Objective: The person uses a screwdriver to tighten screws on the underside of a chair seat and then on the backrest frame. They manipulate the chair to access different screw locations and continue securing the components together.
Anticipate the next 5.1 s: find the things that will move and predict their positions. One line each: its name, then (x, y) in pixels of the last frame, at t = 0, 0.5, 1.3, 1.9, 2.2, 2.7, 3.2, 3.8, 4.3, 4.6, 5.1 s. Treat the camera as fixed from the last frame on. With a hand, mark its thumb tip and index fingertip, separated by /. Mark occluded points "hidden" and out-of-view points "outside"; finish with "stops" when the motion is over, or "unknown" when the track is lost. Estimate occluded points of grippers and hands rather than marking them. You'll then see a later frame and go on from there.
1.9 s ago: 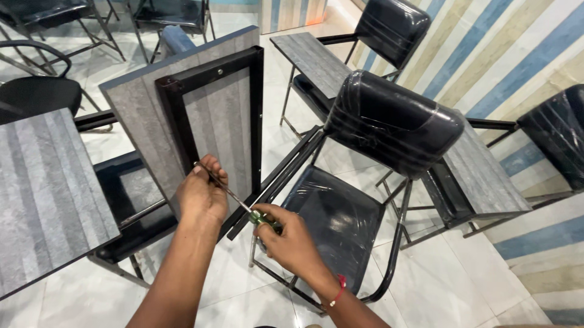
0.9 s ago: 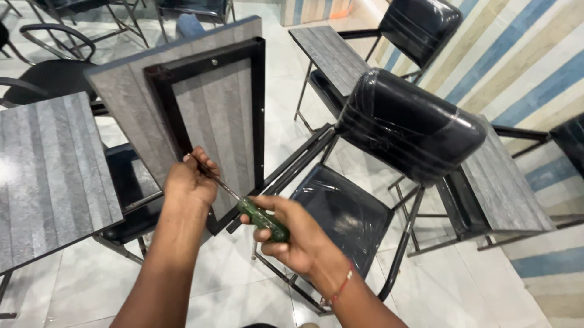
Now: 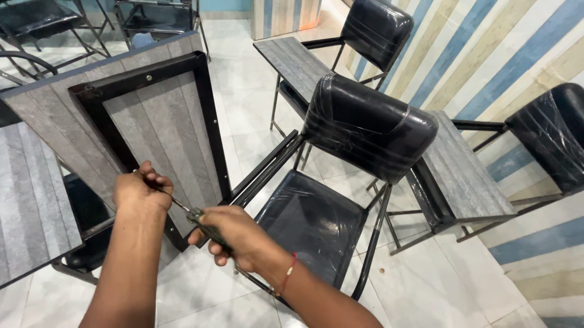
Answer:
green-handled screwdriver: (191, 212) (186, 206) (201, 213) (238, 207) (266, 200) (267, 185) stops
left hand: (141, 174)/(145, 163) (139, 170)/(144, 161) (140, 181)/(159, 172) (195, 175)/(208, 171) (225, 164)/(227, 159) (231, 154)/(235, 153) (233, 153)/(236, 151) (230, 154)/(234, 154) stops
right hand: (202, 216)/(190, 219) (210, 205)/(187, 207) (210, 222)/(206, 216) (248, 220)/(251, 209) (277, 213)/(276, 209) (276, 199)/(278, 184) (278, 200)/(281, 183) (277, 196)/(279, 181) stops

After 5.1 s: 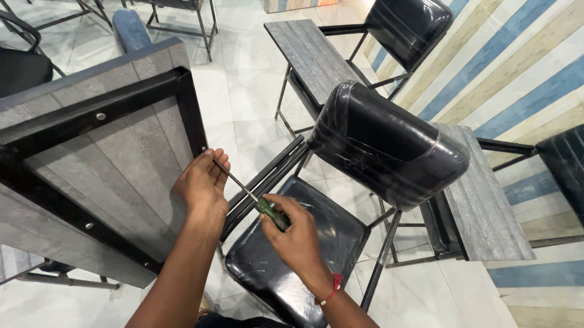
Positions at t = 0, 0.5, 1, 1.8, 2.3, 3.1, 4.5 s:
green-handled screwdriver: (253, 197) (247, 201) (247, 196) (245, 196) (240, 197) (245, 194) (253, 189)
left hand: (210, 152)/(212, 152) (198, 152)/(203, 153) (200, 152)/(205, 154) (192, 154)/(204, 149) (191, 154)/(202, 145) (197, 156)/(204, 146) (195, 177)/(222, 167)
right hand: (262, 215)/(264, 196) (269, 203)/(257, 211) (265, 205)/(251, 210) (260, 204)/(251, 197) (259, 200)/(256, 195) (256, 203)/(249, 200) (266, 206)/(262, 183)

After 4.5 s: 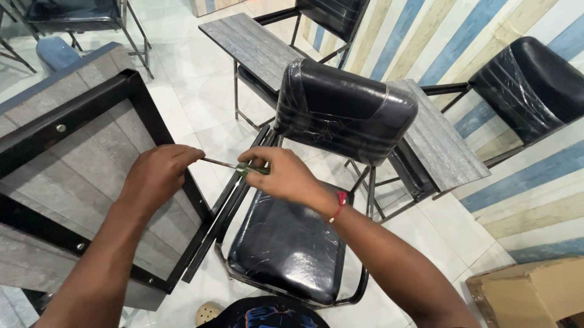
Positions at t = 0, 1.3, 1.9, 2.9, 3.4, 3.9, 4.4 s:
green-handled screwdriver: (234, 167) (232, 167) (239, 169) (240, 165) (244, 159) (242, 164) (236, 171)
left hand: (176, 169)/(200, 154) (184, 160)/(198, 154) (188, 158)/(200, 152) stops
right hand: (249, 177)/(240, 159) (262, 182)/(248, 166) (255, 175)/(242, 168) (257, 175)/(252, 163) (265, 165)/(256, 151) (271, 152)/(253, 163) (254, 190)/(245, 167)

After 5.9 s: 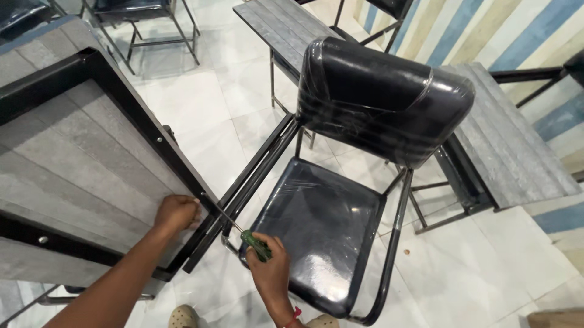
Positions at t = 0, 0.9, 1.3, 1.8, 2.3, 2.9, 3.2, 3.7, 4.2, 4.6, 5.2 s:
green-handled screwdriver: (238, 229) (243, 230) (240, 233) (240, 233) (242, 231) (244, 226) (246, 218) (245, 218) (245, 221) (243, 218) (246, 224)
left hand: (200, 200)/(204, 201) (211, 194)/(214, 193) (212, 195)/(215, 194) (213, 194)/(218, 193) (211, 195)/(217, 193) (213, 193)/(215, 192) (211, 193)/(213, 190) (210, 192)/(217, 189) (209, 196)/(215, 190) (213, 195)/(219, 190) (208, 198)/(217, 192)
right hand: (250, 249)/(252, 237) (250, 249)/(251, 233) (251, 243)/(244, 244) (243, 252)/(248, 237) (246, 249)/(248, 233) (249, 244)/(251, 228) (256, 240)/(254, 225) (255, 228)/(249, 222) (261, 219)/(251, 225) (250, 235)/(245, 218) (254, 232)/(247, 226)

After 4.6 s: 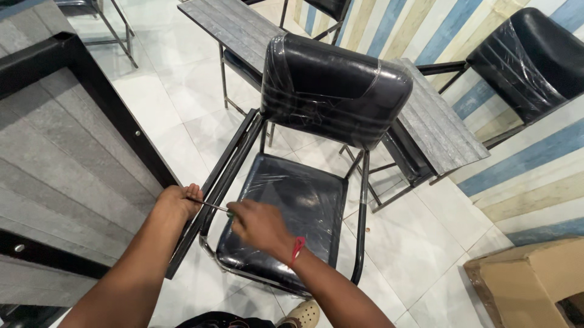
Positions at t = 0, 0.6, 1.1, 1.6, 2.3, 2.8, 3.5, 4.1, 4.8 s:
green-handled screwdriver: (222, 210) (226, 215) (227, 206) (237, 211) (236, 220) (233, 218) (233, 220) (197, 263) (180, 288)
left hand: (183, 192)/(190, 187) (180, 195)/(189, 187) (185, 193)/(192, 187) (193, 194)/(201, 188) (195, 197)/(200, 189) (196, 193)/(203, 189) (184, 217)/(195, 212) (159, 249)/(169, 245) (157, 244)/(166, 242)
right hand: (237, 222)/(230, 206) (239, 219)/(230, 215) (243, 219)/(235, 202) (246, 217)/(240, 204) (249, 222)/(242, 222) (246, 219)/(242, 211) (241, 232)/(240, 217) (203, 279)/(204, 266) (173, 320)/(179, 297)

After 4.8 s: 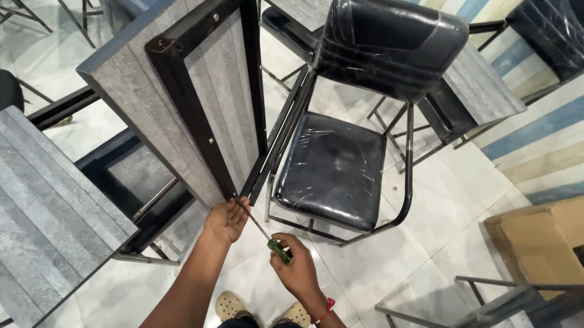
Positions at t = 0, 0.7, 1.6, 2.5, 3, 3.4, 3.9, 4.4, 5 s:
green-handled screwdriver: (266, 234) (269, 235) (269, 216) (266, 209) (269, 209) (279, 211) (278, 215) (276, 211) (280, 217)
left hand: (233, 200)/(240, 199) (232, 199)/(236, 197) (226, 194)/(227, 193) (227, 188)/(228, 187) (224, 193)/(232, 189) (258, 206)/(254, 202) (237, 214)/(243, 207) (236, 206)/(240, 204) (237, 207)/(241, 205)
right hand: (274, 254)/(275, 236) (279, 251)/(279, 234) (288, 232)/(284, 216) (281, 218)/(278, 216) (294, 226)/(284, 213) (293, 224)/(284, 208) (296, 209)/(287, 216) (297, 226)/(287, 212) (291, 226)/(292, 228)

